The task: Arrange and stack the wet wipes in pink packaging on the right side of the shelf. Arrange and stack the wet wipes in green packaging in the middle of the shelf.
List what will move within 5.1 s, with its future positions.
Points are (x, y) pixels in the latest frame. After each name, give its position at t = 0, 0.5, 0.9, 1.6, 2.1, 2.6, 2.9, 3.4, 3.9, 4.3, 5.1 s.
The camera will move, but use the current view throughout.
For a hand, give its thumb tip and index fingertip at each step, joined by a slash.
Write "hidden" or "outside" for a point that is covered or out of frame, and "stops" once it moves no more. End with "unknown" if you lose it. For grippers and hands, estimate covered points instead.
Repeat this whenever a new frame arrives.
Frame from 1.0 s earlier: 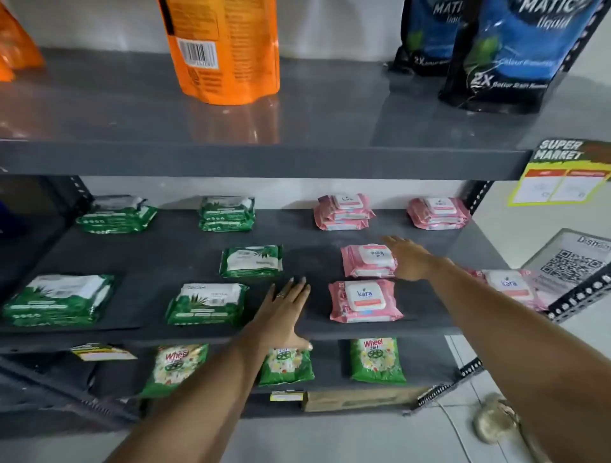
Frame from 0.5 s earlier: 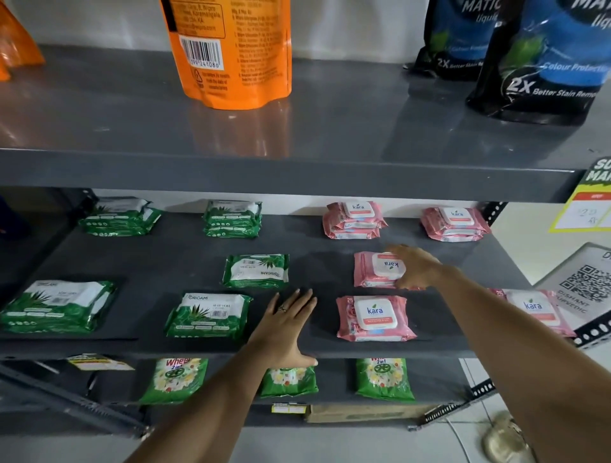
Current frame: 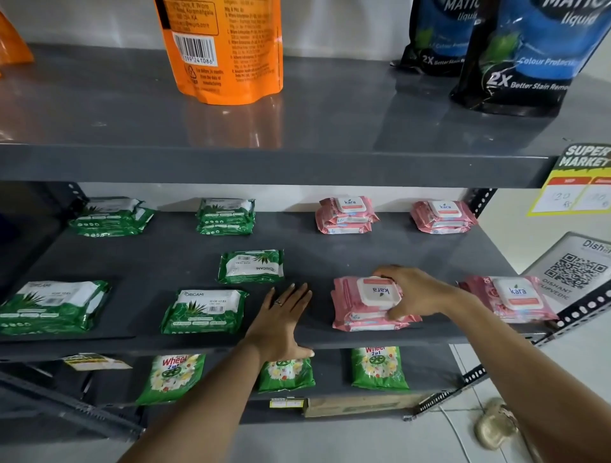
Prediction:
green wet wipes pack: (251, 266) (251, 266) (251, 266) (251, 266) (251, 266) (251, 266) (251, 266) (251, 266) (251, 266) (245, 267) (194, 301)
left hand: (315, 349)/(308, 288) (316, 350)/(309, 287) (316, 351)/(309, 288) (315, 349)/(308, 288) (315, 349)/(308, 288) (315, 351)/(309, 288) (316, 351)/(308, 288) (316, 352)/(308, 288) (212, 349)/(188, 275) (159, 367)/(154, 287) (166, 355)/(155, 289)
right hand: (390, 323)/(372, 283) (359, 289)/(382, 278) (364, 296)/(373, 272) (352, 307)/(370, 277) (368, 305)/(370, 276) (371, 304)/(366, 272) (370, 306)/(365, 274) (370, 308)/(365, 275) (274, 268)/(281, 239) (252, 288)/(257, 248) (189, 323)/(207, 274)

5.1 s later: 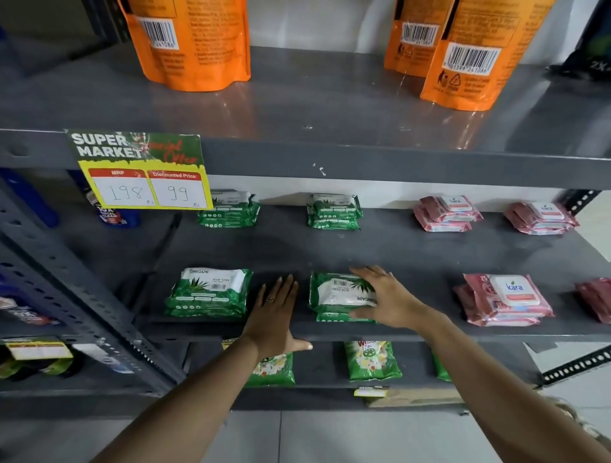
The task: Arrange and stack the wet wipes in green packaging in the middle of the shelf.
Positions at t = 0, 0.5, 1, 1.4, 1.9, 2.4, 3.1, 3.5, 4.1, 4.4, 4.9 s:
right hand: (348, 311)/(352, 267) (335, 289)/(340, 265) (354, 279)/(346, 265) (347, 311)/(333, 282) (349, 311)/(338, 281) (342, 311)/(343, 267) (350, 310)/(340, 274) (349, 309)/(341, 273) (352, 309)/(341, 272) (351, 311)/(340, 272) (458, 293)/(460, 267)

